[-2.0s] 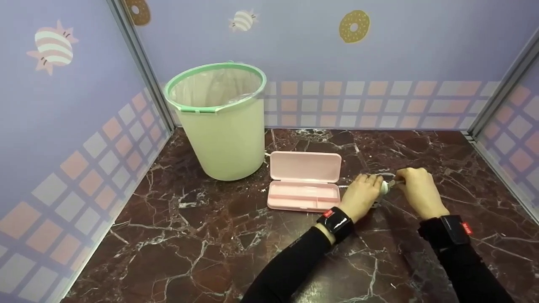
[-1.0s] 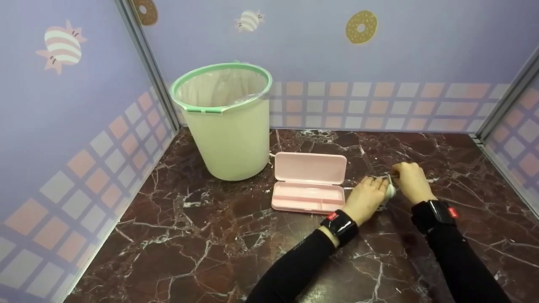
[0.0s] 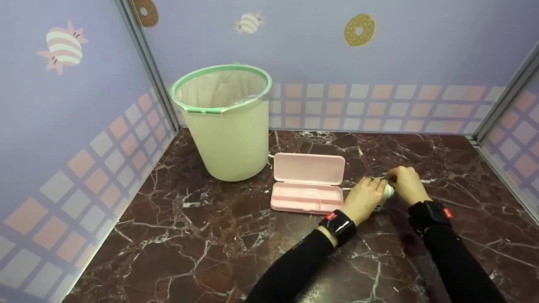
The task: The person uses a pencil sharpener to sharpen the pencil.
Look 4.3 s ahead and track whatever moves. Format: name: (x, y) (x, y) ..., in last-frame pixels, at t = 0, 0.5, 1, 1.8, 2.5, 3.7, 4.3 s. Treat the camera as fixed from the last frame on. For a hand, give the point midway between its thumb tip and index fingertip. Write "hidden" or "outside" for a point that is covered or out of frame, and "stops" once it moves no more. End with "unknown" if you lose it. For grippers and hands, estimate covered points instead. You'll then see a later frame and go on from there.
right hand: (384, 178) (384, 187) (385, 202) (395, 201) (396, 187) (387, 174) (386, 194)

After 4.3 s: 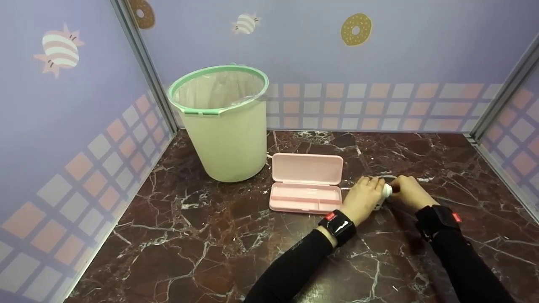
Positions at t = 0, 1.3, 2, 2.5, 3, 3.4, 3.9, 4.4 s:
right hand: (384, 193) (394, 205) (395, 181) (387, 172) (384, 191) (384, 197) (386, 205) (391, 208)

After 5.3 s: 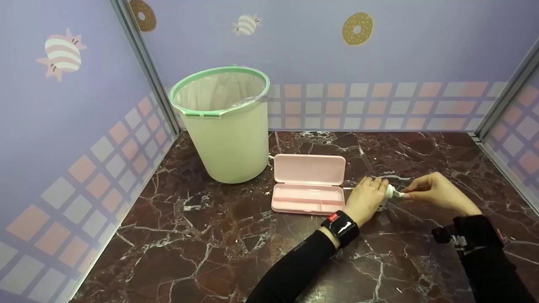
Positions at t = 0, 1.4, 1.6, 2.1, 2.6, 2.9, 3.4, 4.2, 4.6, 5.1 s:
right hand: (400, 193) (391, 171) (388, 175) (387, 194) (387, 200) (390, 205) (395, 208) (400, 190) (398, 180) (396, 173)

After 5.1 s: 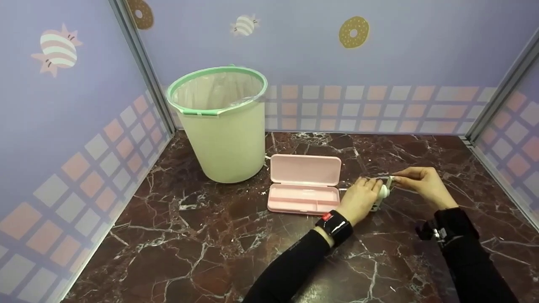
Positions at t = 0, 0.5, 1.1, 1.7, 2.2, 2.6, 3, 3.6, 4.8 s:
right hand: (391, 174) (388, 170) (383, 171) (382, 185) (381, 199) (381, 199) (385, 206) (395, 197) (386, 171)

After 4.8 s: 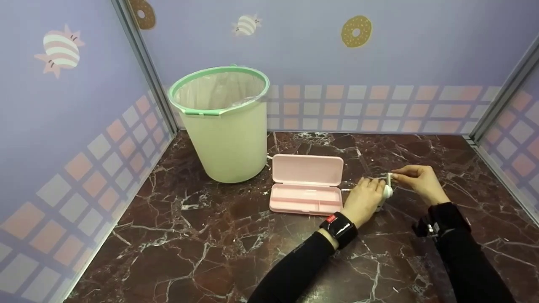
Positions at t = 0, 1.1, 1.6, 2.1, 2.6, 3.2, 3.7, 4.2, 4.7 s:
right hand: (389, 171) (385, 201) (392, 208) (396, 205) (398, 191) (395, 180) (390, 173) (384, 173) (384, 192)

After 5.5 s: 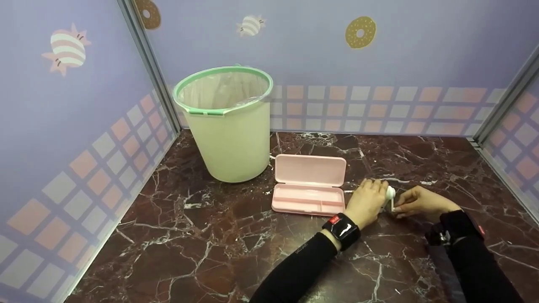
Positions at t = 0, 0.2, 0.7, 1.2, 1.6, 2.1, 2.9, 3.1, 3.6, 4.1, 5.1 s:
right hand: (394, 208) (396, 208) (402, 201) (400, 184) (396, 178) (390, 172) (387, 190) (387, 197) (389, 204) (393, 207) (400, 207)

